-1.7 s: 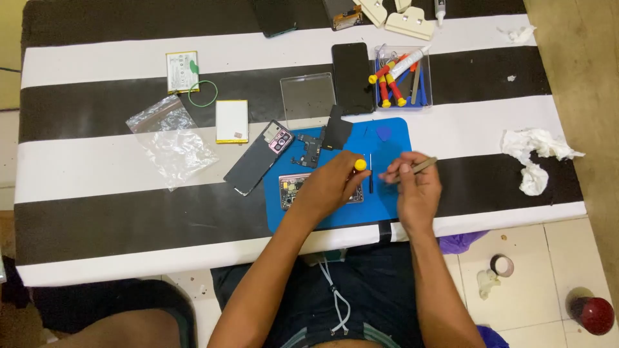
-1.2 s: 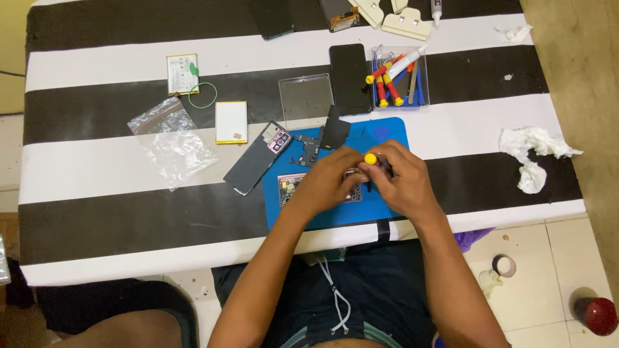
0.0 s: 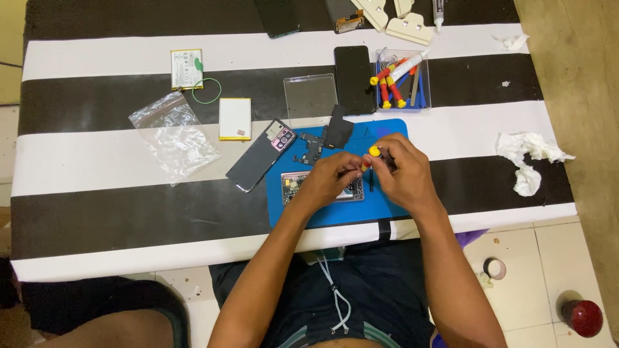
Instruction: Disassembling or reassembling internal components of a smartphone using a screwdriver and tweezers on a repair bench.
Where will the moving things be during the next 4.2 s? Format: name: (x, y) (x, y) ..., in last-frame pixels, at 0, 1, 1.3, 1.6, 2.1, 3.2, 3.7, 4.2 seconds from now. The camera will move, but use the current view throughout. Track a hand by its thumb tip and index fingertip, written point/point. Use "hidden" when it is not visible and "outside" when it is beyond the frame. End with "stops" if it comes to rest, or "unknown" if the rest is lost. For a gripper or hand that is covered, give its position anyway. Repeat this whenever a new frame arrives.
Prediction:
metal tweezers: (389, 162) (387, 163) (386, 165) (391, 167) (399, 170) hidden (397, 170) (387, 164)
left hand: (360, 175)/(364, 166) (358, 177)/(362, 169) (363, 177)/(359, 170) (365, 171)/(363, 164) (368, 171)/(372, 158) (371, 173)/(368, 150) (343, 168)/(349, 161) (372, 175)/(368, 162)

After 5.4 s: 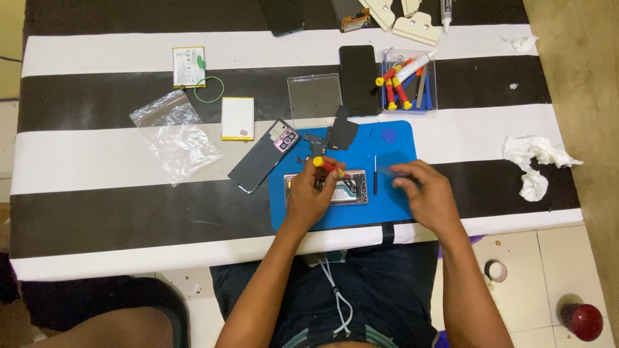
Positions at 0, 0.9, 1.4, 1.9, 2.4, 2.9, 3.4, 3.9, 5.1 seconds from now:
red and yellow screwdriver: (329, 167) (329, 167) (329, 168) (331, 168) (333, 170) (343, 172) (343, 172) (342, 172) (337, 171)
left hand: (337, 172)/(336, 164) (337, 172)/(335, 163) (338, 173)/(336, 163) (339, 172)/(336, 163) (341, 174)/(339, 164) (351, 181)/(349, 167) (350, 180)/(350, 165) (349, 180)/(349, 166) (343, 177)/(342, 165)
right hand: (397, 178)/(392, 171) (392, 169)/(399, 174) (392, 169)/(394, 177) (391, 172)/(394, 184) (395, 169)/(394, 180) (405, 177)/(411, 177) (405, 176)/(411, 176) (392, 185)/(400, 182) (390, 178)/(397, 179)

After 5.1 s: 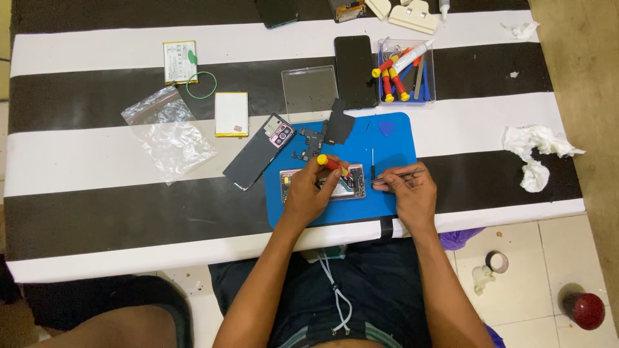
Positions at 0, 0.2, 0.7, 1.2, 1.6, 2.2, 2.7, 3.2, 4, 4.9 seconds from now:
metal tweezers: (399, 178) (398, 176) (399, 178) (398, 177) (397, 177) (390, 166) stops
right hand: (388, 172)/(395, 173) (390, 171)/(395, 172) (388, 175)/(396, 174) (388, 173)/(396, 174) (386, 174)/(394, 174) (381, 163)/(387, 163) (378, 160)/(386, 158) stops

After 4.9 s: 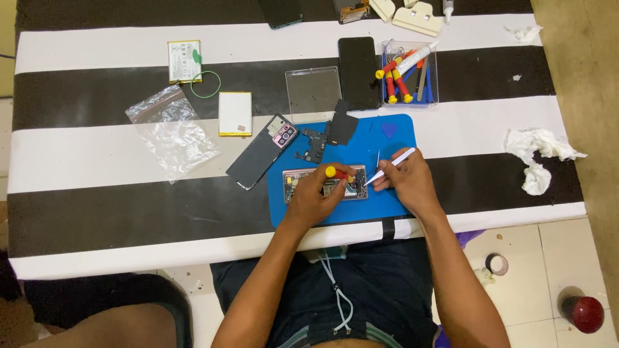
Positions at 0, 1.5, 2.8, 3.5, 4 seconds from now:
right hand: (383, 161)/(391, 158) (382, 162)/(394, 157) (386, 164)/(397, 161) (388, 165)/(398, 162) (394, 167)/(404, 162)

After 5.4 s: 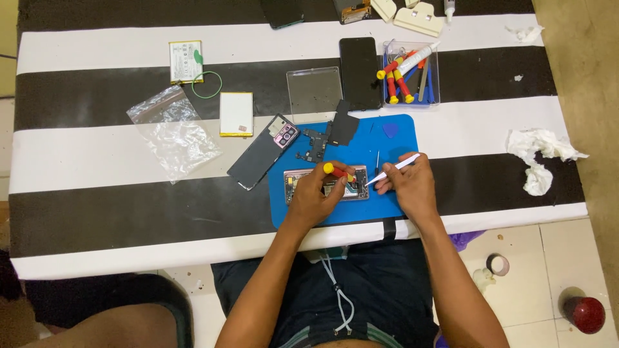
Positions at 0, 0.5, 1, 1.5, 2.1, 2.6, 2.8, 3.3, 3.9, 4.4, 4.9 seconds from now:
metal tweezers: (394, 169) (392, 168) (397, 172) (381, 200) (378, 194) (382, 192) (384, 192) (398, 118) (368, 96) (363, 102) (359, 99)
right hand: (388, 164)/(399, 158) (386, 163)/(397, 157) (390, 169)/(402, 161) (371, 198)/(388, 192) (368, 191)/(384, 187) (373, 188)/(389, 185) (377, 187)/(393, 185) (386, 114)/(403, 110) (356, 93)/(372, 87) (353, 96)/(367, 94) (348, 91)/(364, 91)

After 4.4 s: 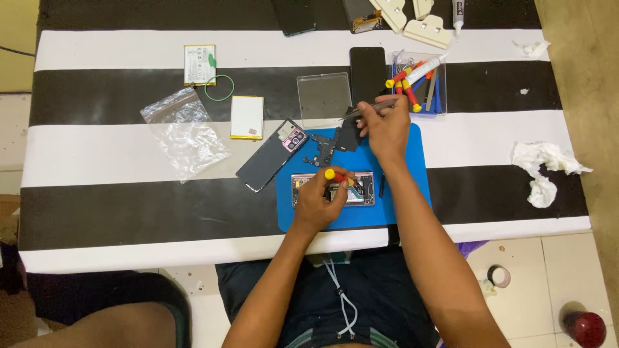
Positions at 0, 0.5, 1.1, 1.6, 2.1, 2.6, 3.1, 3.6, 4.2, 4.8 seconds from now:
metal tweezers: (372, 109) (369, 106) (365, 102) (370, 101) (358, 120) (381, 131) (409, 185) (413, 189) (415, 200) (401, 197)
right hand: (362, 103)/(377, 102) (358, 99)/(374, 98) (358, 95)/(372, 95) (363, 92)/(375, 94) (356, 126)/(364, 121) (380, 133)/(382, 127) (407, 187)/(411, 183) (408, 189)/(411, 183) (409, 202)/(417, 196) (402, 192)/(405, 192)

